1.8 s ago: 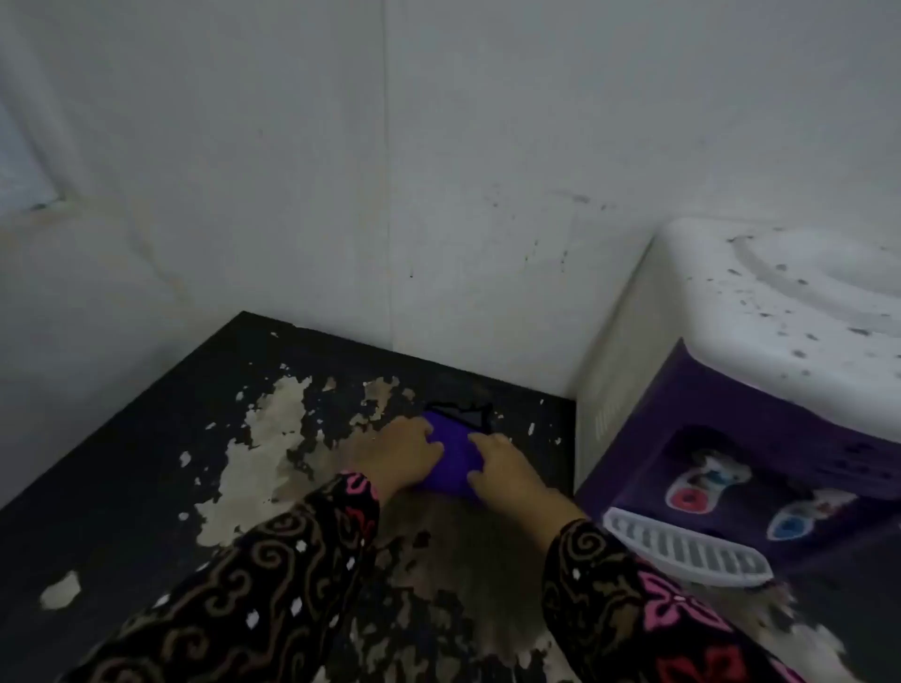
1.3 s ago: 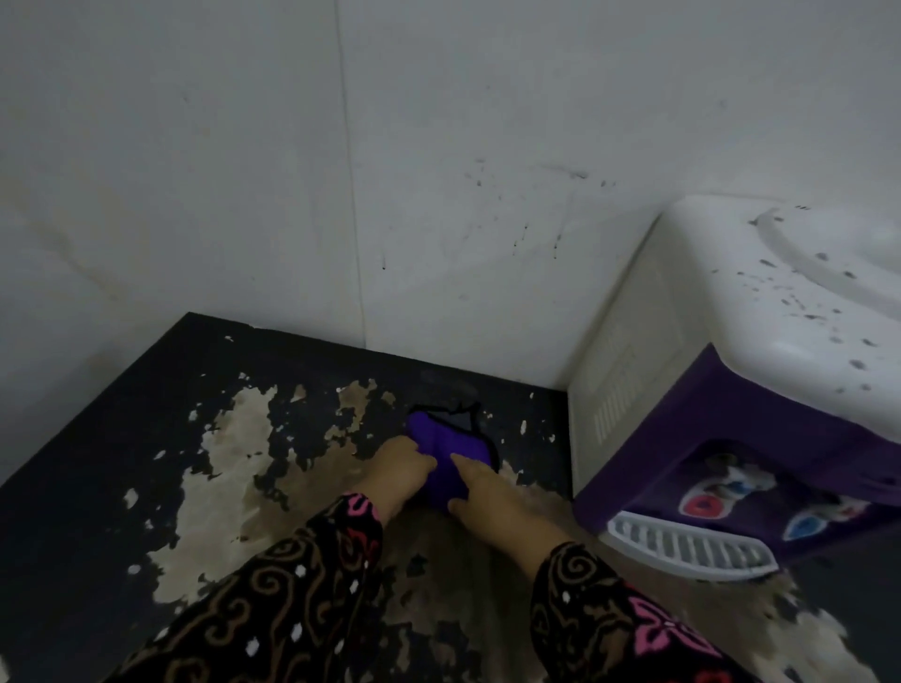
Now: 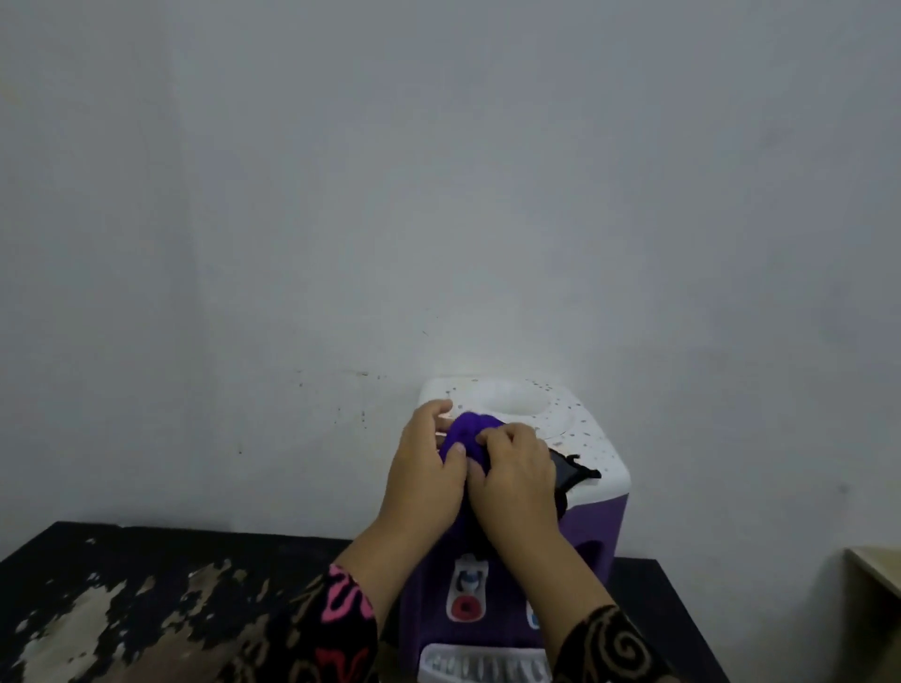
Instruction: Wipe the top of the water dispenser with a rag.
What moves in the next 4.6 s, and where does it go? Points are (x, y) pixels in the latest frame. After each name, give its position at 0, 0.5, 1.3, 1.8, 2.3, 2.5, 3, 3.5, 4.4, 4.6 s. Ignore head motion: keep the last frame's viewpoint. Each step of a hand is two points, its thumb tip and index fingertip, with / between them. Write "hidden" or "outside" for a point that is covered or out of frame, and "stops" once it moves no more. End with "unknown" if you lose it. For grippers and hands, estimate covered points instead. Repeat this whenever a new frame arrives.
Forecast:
purple rag with black trim: (483, 458) (472, 458) (463, 434) (467, 425) (464, 419) (460, 432) (463, 410) (462, 406) (465, 410) (458, 432)
left hand: (458, 436)/(462, 400) (523, 479)/(480, 425) (472, 429)/(447, 402) (474, 418)/(445, 396) (463, 402)/(443, 395) (471, 437)/(454, 406) (475, 394)/(456, 384) (473, 389)/(455, 390) (464, 393)/(454, 404) (467, 437)/(459, 409)
right hand: (471, 451)/(479, 434) (538, 435)/(519, 413) (502, 490)/(492, 477) (507, 494)/(497, 462) (513, 484)/(497, 460) (507, 497)/(495, 481) (492, 471)/(493, 448) (480, 461)/(488, 437) (483, 462)/(492, 437) (495, 460)/(496, 458)

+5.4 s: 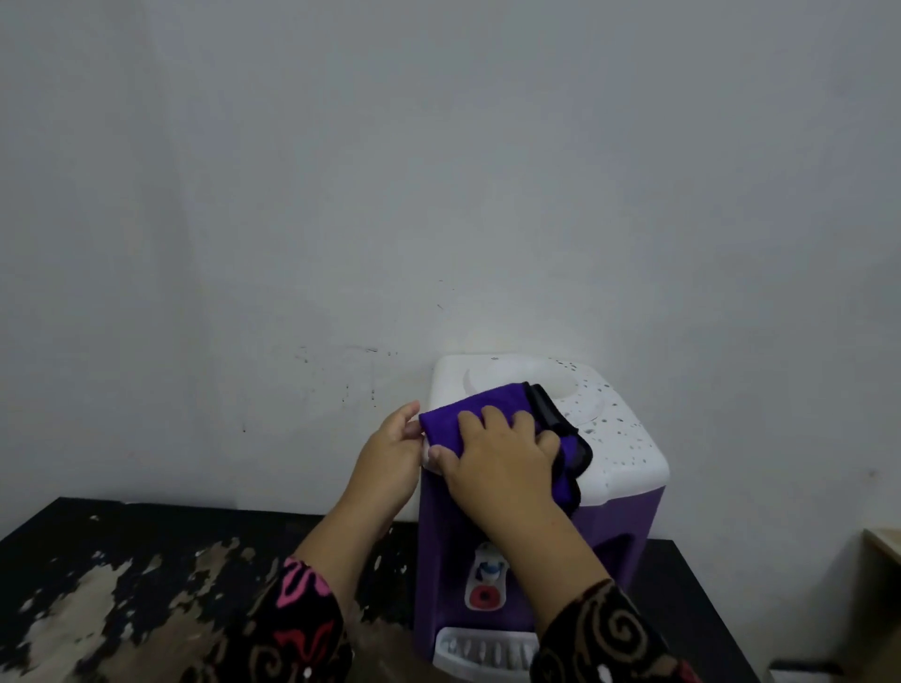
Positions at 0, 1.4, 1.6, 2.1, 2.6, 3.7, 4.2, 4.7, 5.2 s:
purple rag with black trim: (507, 434) (578, 443) (553, 431) (545, 433) (547, 432) (592, 455) (615, 447) (621, 432) (626, 426)
left hand: (421, 435)/(419, 397) (471, 434)/(470, 429) (471, 434)/(474, 432) (467, 428)/(474, 432) (467, 428)/(472, 431) (473, 425)/(478, 429) (498, 426)/(500, 401) (539, 419)/(534, 397) (545, 403)/(536, 381)
right hand: (435, 439)/(465, 410) (529, 413)/(531, 408) (491, 409)/(492, 395) (489, 407)/(487, 399) (495, 402)/(491, 397) (536, 436)/(528, 423) (563, 421)/(554, 419) (560, 403)/(555, 387) (578, 401)/(575, 386)

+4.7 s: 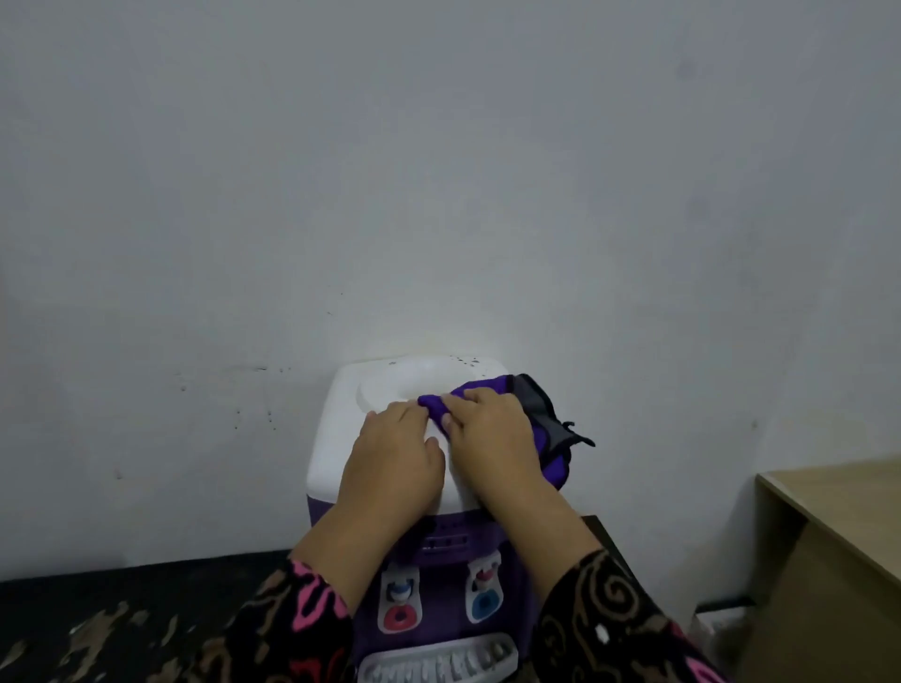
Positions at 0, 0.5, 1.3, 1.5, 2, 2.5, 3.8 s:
purple rag with black trim: (512, 424) (520, 416) (491, 376) (469, 367) (475, 370) (523, 421) (473, 459)
left hand: (427, 423)/(425, 399) (432, 405)/(426, 382) (452, 396)/(428, 406) (453, 394)/(431, 402) (453, 395)/(429, 403) (450, 397)/(428, 412) (322, 440)/(340, 422)
right hand: (449, 403)/(446, 386) (470, 397)/(470, 382) (465, 368)/(465, 370) (453, 343)/(457, 357) (460, 339)/(470, 365) (488, 414)/(486, 400) (399, 441)/(417, 413)

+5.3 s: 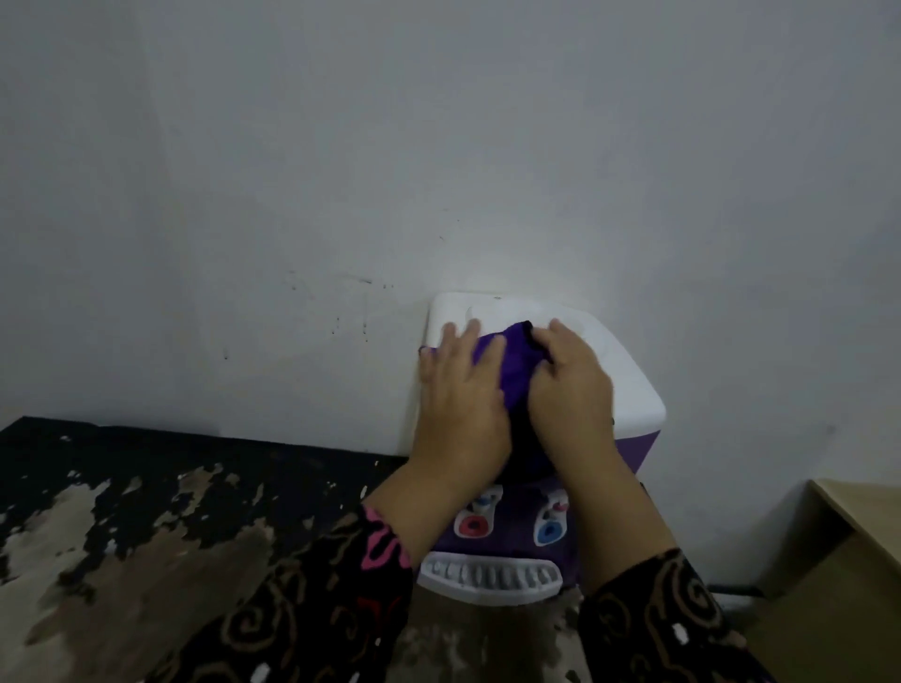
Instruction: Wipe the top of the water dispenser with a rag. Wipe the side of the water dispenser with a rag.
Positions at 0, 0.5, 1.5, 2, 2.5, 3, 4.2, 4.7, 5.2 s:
purple rag with black trim: (507, 380) (470, 395) (444, 457) (440, 475) (419, 483) (420, 505) (418, 529) (422, 550) (424, 534)
left hand: (492, 382)/(490, 326) (525, 403)/(502, 372) (442, 457)/(411, 413) (438, 479)/(409, 425) (433, 482)/(410, 444) (429, 510)/(408, 456) (416, 526)/(400, 472) (410, 546)/(398, 494) (418, 539)/(408, 490)
right hand: (553, 364)/(537, 322) (555, 377)/(546, 367) (484, 418)/(470, 389) (481, 432)/(465, 403) (427, 456)/(426, 433) (440, 470)/(429, 447) (431, 466)/(440, 465) (428, 467)/(436, 475) (429, 468)/(435, 480)

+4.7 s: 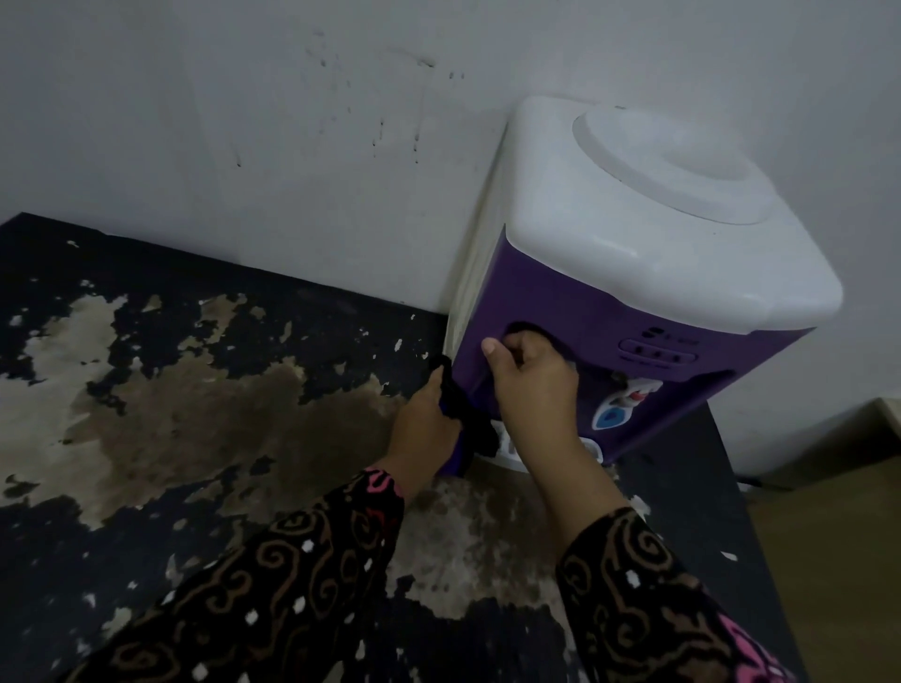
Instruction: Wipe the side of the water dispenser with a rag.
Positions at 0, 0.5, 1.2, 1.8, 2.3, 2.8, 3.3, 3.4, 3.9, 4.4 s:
purple rag with black trim: (462, 415) (467, 401) (470, 364) (493, 336) (560, 278) (652, 277) (774, 293) (756, 289) (716, 304) (698, 348)
left hand: (449, 410)/(441, 356) (460, 405)/(453, 353) (474, 374)/(458, 315) (505, 333)/(489, 286) (550, 285)/(528, 242) (568, 311)/(566, 248) (577, 325)/(575, 241) (574, 324)/(571, 243) (573, 321)/(572, 242) (583, 290)/(624, 236)
right hand: (492, 332)/(497, 342) (492, 334)/(495, 348) (501, 333)/(496, 343) (534, 369)/(527, 341) (510, 331)/(547, 282) (649, 303)/(658, 254) (672, 230)/(693, 221) (651, 255)/(668, 232) (647, 304)/(661, 262) (701, 348)/(725, 297)

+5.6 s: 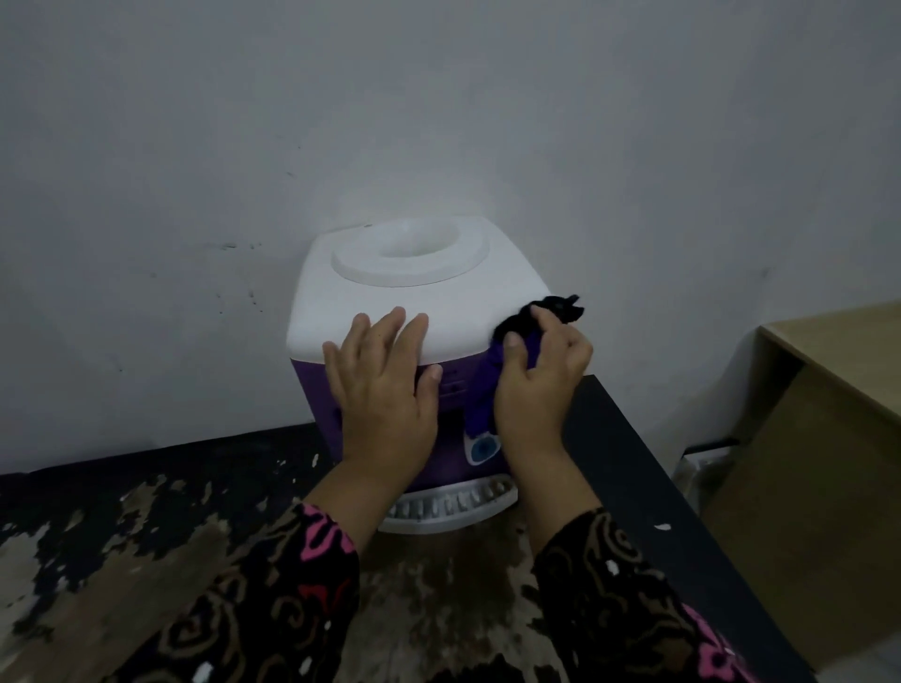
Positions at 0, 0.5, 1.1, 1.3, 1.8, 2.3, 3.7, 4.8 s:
purple rag with black trim: (515, 355) (517, 363) (483, 382) (536, 361) (471, 392) (425, 385) (517, 395) (540, 400)
left hand: (428, 362)/(416, 319) (410, 360)/(411, 317) (412, 359)/(408, 318) (414, 358)/(410, 320) (378, 362)/(349, 321) (363, 369)/(349, 322) (460, 400)/(444, 339) (480, 471)/(481, 409)
right hand: (513, 333)/(531, 304) (510, 344)/(525, 317) (471, 375)/(477, 346) (540, 337)/(553, 317) (452, 381)/(463, 362) (410, 390)/(405, 366) (515, 378)/(526, 357) (512, 397)/(539, 398)

